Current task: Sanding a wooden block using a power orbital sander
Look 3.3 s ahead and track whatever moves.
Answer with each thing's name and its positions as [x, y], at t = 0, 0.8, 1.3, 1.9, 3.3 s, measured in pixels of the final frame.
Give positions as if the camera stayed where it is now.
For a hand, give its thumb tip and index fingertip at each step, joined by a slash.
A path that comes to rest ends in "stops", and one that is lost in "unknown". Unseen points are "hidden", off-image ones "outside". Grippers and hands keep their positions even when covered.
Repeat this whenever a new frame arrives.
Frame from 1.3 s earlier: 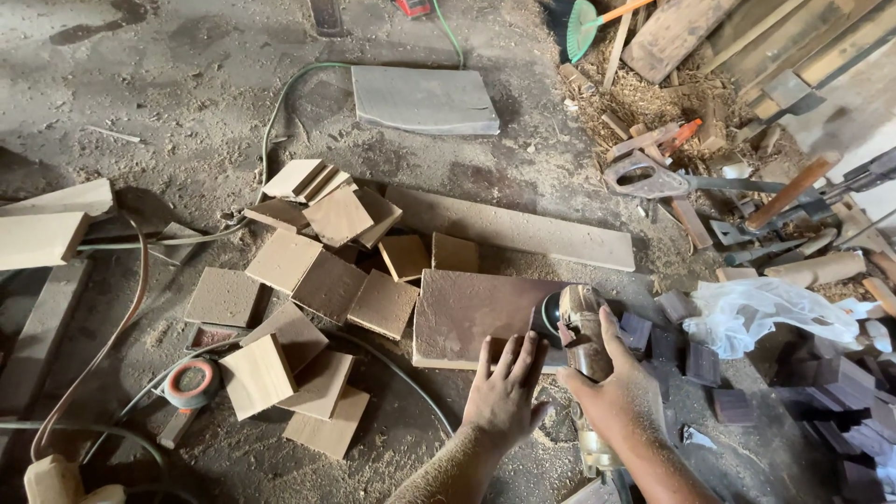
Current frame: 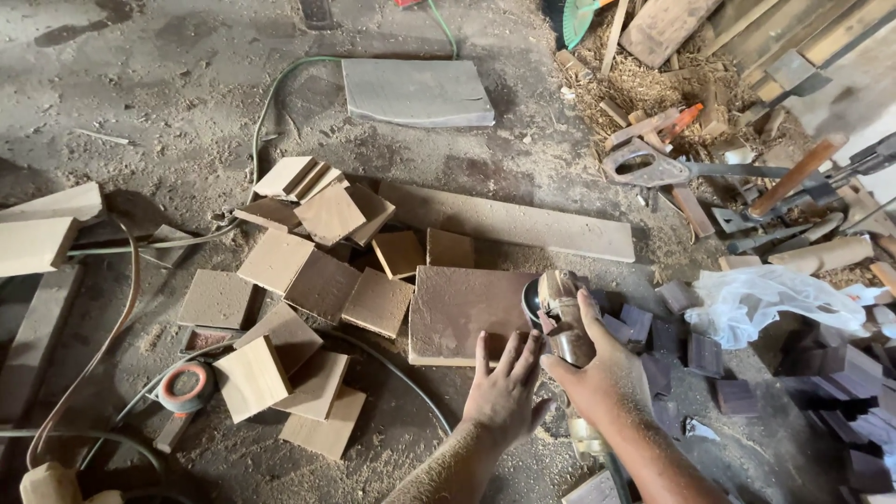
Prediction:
handheld power sander: [566, 330] [628, 338] [661, 385] [613, 345] [580, 339]
left hand: [555, 402]/[542, 352] [553, 381]/[542, 340] [539, 315]/[537, 299] [556, 380]/[544, 331] [551, 398]/[538, 343]
right hand: [553, 364]/[589, 293] [599, 367]/[660, 306] [632, 429]/[694, 362] [590, 374]/[651, 314] [562, 375]/[603, 307]

